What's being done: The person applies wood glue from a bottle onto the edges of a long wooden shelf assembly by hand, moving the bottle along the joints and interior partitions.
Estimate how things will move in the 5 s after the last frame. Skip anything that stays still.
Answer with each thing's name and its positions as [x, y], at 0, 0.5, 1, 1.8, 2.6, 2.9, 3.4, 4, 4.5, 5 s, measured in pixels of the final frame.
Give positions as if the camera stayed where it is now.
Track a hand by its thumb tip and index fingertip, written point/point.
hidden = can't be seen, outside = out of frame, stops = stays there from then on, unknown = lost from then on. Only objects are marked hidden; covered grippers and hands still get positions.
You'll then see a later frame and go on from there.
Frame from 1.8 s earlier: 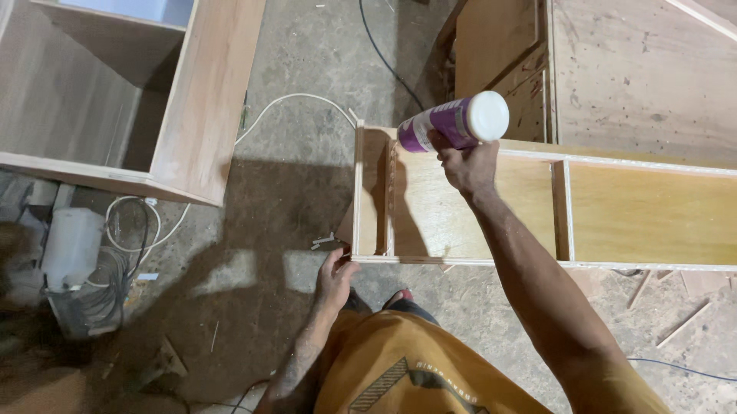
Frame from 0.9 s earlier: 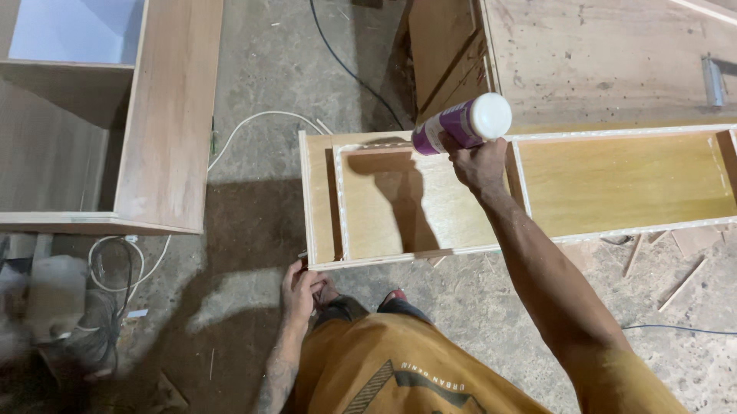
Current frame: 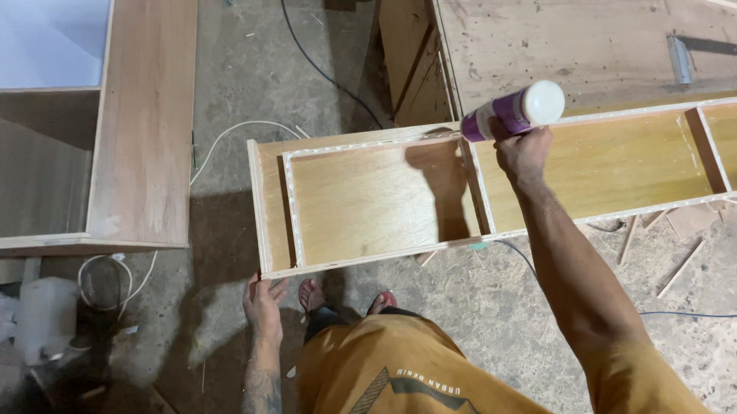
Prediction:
purple and white glue bottle: [509, 114] [495, 118] [276, 131] [276, 179] [293, 239] [296, 265] [340, 260] [373, 270] [438, 263] [465, 266]
left hand: [268, 284]/[267, 271] [272, 284]/[272, 273] [272, 280]/[269, 272] [279, 286]/[274, 270] [275, 286]/[271, 273] [278, 293]/[274, 279] [284, 311]/[280, 301] [299, 293]/[293, 281] [316, 305]/[312, 299] [293, 354]/[284, 349]
right hand: [488, 123]/[509, 116] [491, 113]/[498, 111] [263, 142]/[277, 149] [266, 186]/[280, 195] [288, 255]/[295, 232] [301, 280]/[302, 267] [318, 284]/[327, 270] [367, 285]/[373, 269] [431, 267]/[439, 261] [444, 282]/[474, 247]

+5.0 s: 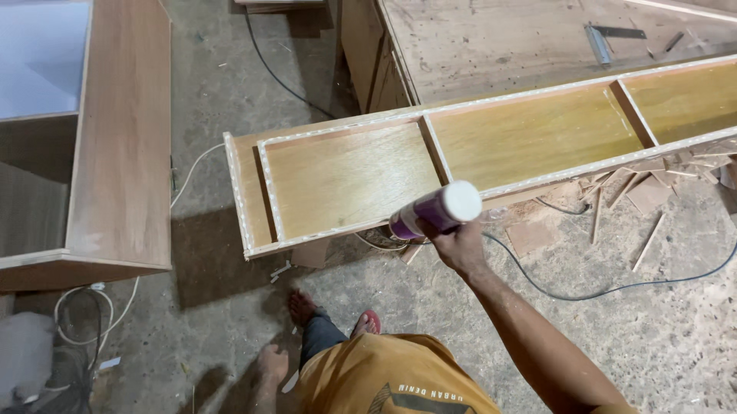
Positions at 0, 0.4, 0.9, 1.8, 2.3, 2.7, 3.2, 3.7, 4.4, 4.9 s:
purple and white glue bottle: [433, 213] [410, 212] [435, 207] [442, 202] [437, 210] [435, 211] [447, 209] [454, 193] [499, 194] [449, 217]
left hand: [285, 345]/[276, 343] [292, 347]/[285, 342] [287, 357]/[281, 354] [293, 345]/[287, 342] [290, 360]/[283, 358] [290, 358]/[284, 355] [289, 360]/[284, 358] [292, 348]/[286, 346] [288, 360]/[282, 360] [296, 352]/[289, 350]
right hand: [416, 227]/[440, 197] [396, 225]/[412, 197] [423, 220]/[439, 195] [428, 218]/[451, 189] [423, 225]/[444, 195] [425, 224]/[448, 197] [435, 222]/[454, 194] [437, 209]/[458, 189] [484, 205]/[509, 181] [439, 228]/[452, 208]

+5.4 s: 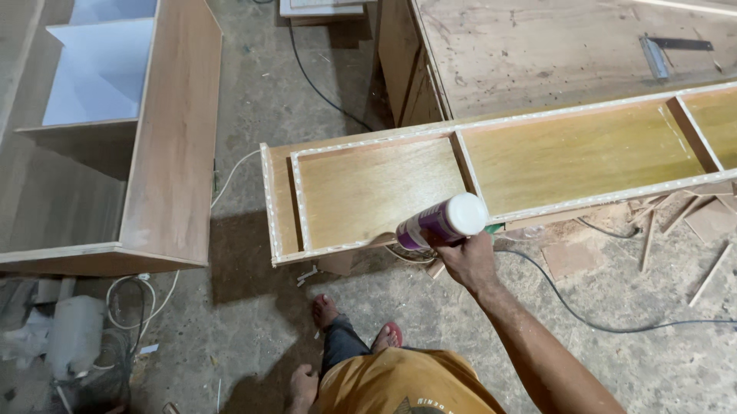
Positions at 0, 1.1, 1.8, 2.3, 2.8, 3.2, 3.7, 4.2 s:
purple and white glue bottle: [440, 223] [481, 221] [557, 215] [493, 228] [414, 230] [450, 223] [510, 227] [423, 249]
left hand: [316, 367]/[311, 364] [310, 361]/[305, 358] [313, 356]/[306, 353] [315, 353]/[309, 350] [314, 363]/[312, 358] [307, 357]/[301, 355] [312, 343]/[307, 342] [414, 282]/[392, 252]
right hand: [428, 239]/[442, 221] [469, 232]/[491, 208] [536, 221]/[568, 206] [488, 236]/[511, 216] [406, 243]/[421, 217] [437, 234]/[455, 209] [514, 223]/[522, 222] [454, 239]/[440, 243]

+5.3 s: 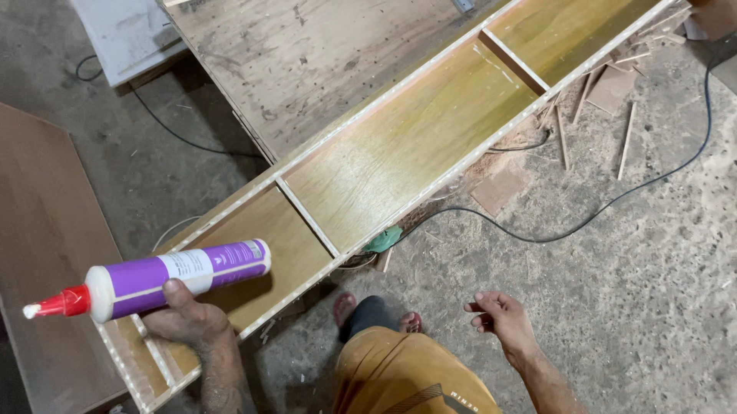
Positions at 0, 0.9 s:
purple and white glue bottle: [170, 279] [330, 35]
left hand: [166, 286]/[151, 275] [344, 42]/[323, 33]
right hand: [477, 294]/[473, 300] [610, 315]/[605, 326]

